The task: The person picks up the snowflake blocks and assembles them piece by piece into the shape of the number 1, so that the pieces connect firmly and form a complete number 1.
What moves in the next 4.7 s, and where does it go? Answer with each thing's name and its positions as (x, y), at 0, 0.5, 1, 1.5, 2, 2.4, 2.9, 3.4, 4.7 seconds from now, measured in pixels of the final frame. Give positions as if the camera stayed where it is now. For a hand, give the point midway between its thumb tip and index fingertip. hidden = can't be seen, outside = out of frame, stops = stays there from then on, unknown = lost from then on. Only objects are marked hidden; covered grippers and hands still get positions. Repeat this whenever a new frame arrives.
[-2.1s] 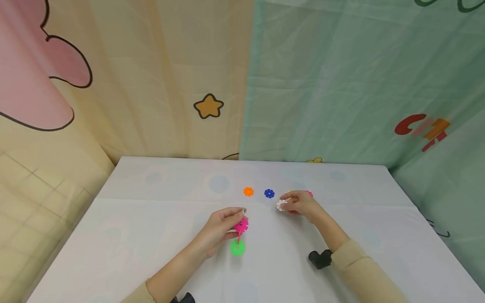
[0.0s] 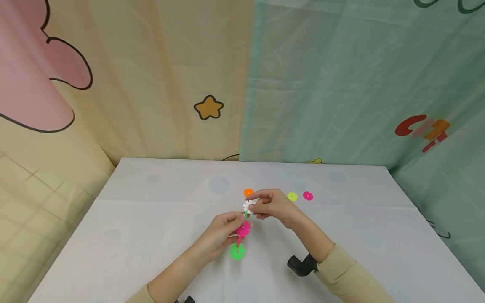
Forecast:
white snowflake block: (249, 207) (249, 208) (247, 212) (250, 210) (248, 213) (249, 213) (249, 214) stops
right hand: (246, 205) (246, 208) (245, 211) (247, 207) (247, 210) (249, 210) (248, 212) (248, 212) (262, 211)

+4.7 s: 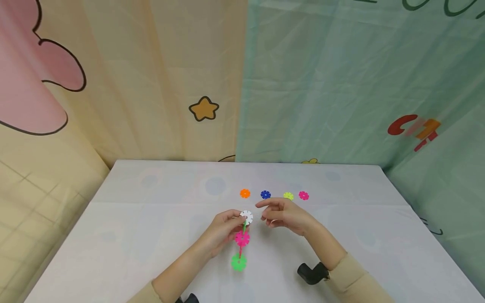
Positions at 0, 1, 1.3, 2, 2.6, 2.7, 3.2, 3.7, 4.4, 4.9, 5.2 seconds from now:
pink snowflake block: (304, 195) (304, 195) (304, 195) (303, 194) (304, 194) (304, 195) (290, 193) (269, 197) (256, 198) (254, 199) (251, 200)
right hand: (258, 211) (302, 196) (309, 197) (303, 195) (306, 196) (306, 194) (291, 192) (269, 198) (255, 200) (254, 201) (251, 203)

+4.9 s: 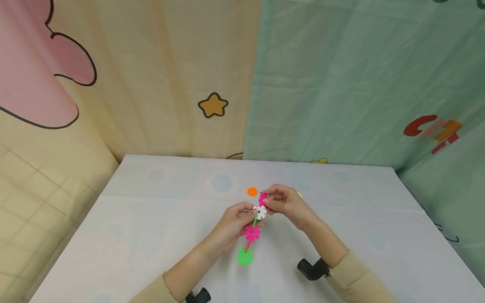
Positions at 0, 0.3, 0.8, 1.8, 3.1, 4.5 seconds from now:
green and pink snowflake block chain: (251, 238) (244, 238) (243, 241) (246, 237) (244, 242) (240, 243)
white snowflake block: (260, 212) (257, 213) (255, 215) (258, 212) (254, 214) (245, 216)
pink snowflake block: (264, 200) (261, 201) (256, 204) (260, 200) (255, 202) (246, 203)
left hand: (258, 213) (254, 214) (252, 216) (255, 213) (256, 207) (246, 205)
right hand: (262, 201) (259, 202) (256, 205) (258, 201) (253, 203) (297, 192)

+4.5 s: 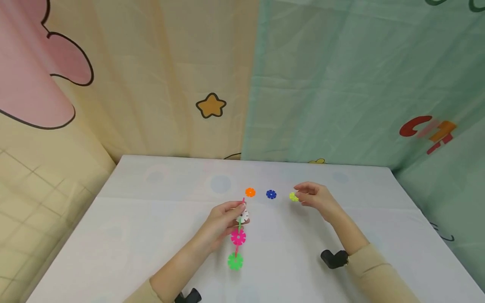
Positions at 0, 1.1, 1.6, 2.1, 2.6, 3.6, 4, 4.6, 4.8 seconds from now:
green and pink snowflake block chain: (238, 243) (233, 246) (235, 249) (235, 249) (234, 251) (233, 253) stops
white snowflake block: (242, 216) (239, 218) (241, 221) (242, 221) (240, 222) (240, 224) stops
pink snowflake block: (244, 203) (241, 205) (242, 207) (244, 207) (243, 209) (242, 211) (244, 213) stops
yellow snowflake block: (294, 197) (293, 196) (293, 199) (269, 197) (248, 200) (244, 202) (246, 204) (248, 205) (250, 205)
left hand: (244, 205) (240, 207) (241, 209) (243, 209) (243, 211) (244, 213) stops
right hand: (295, 192) (294, 198) (295, 199) (268, 196) (247, 197) (241, 199) (243, 201) (245, 204) (247, 204)

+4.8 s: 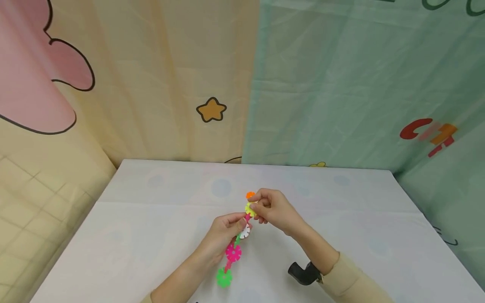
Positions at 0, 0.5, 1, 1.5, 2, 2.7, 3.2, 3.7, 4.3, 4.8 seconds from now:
left hand: (248, 219) (246, 218) (248, 217) (248, 213) (247, 213) (240, 212) (240, 211) (242, 210) stops
right hand: (248, 208) (244, 210) (249, 208) (248, 208) (247, 210) (270, 199) (278, 195) (271, 197) stops

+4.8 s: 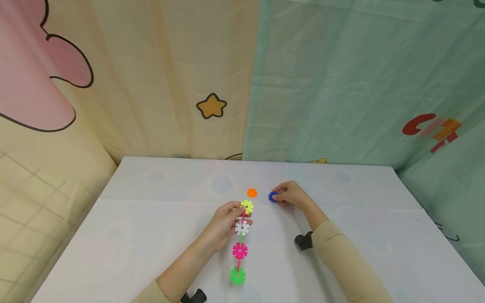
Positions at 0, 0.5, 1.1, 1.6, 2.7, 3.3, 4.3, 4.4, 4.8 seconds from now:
green and pink snowflake block chain: (239, 257) (241, 258) (243, 259) (241, 260) (236, 264) (235, 269) (227, 265) (229, 267) (233, 268)
white snowflake block: (242, 227) (244, 229) (245, 229) (245, 232) (242, 235) (241, 239) (242, 237) stops
pink snowflake block: (244, 215) (246, 217) (248, 217) (247, 220) (245, 223) (243, 227) (248, 227) stops
yellow snowflake block: (247, 206) (249, 208) (250, 209) (250, 210) (250, 213) (249, 217) (255, 218) stops
blue snowflake block: (273, 197) (269, 199) (264, 201) (257, 199) (254, 203) (252, 206) (257, 208) stops
left hand: (244, 209) (247, 210) (248, 210) (249, 213) (247, 215) (246, 217) (253, 220) (254, 219) (254, 213)
right hand: (272, 196) (269, 198) (263, 200) (256, 196) (252, 203) (250, 206) (256, 207) stops

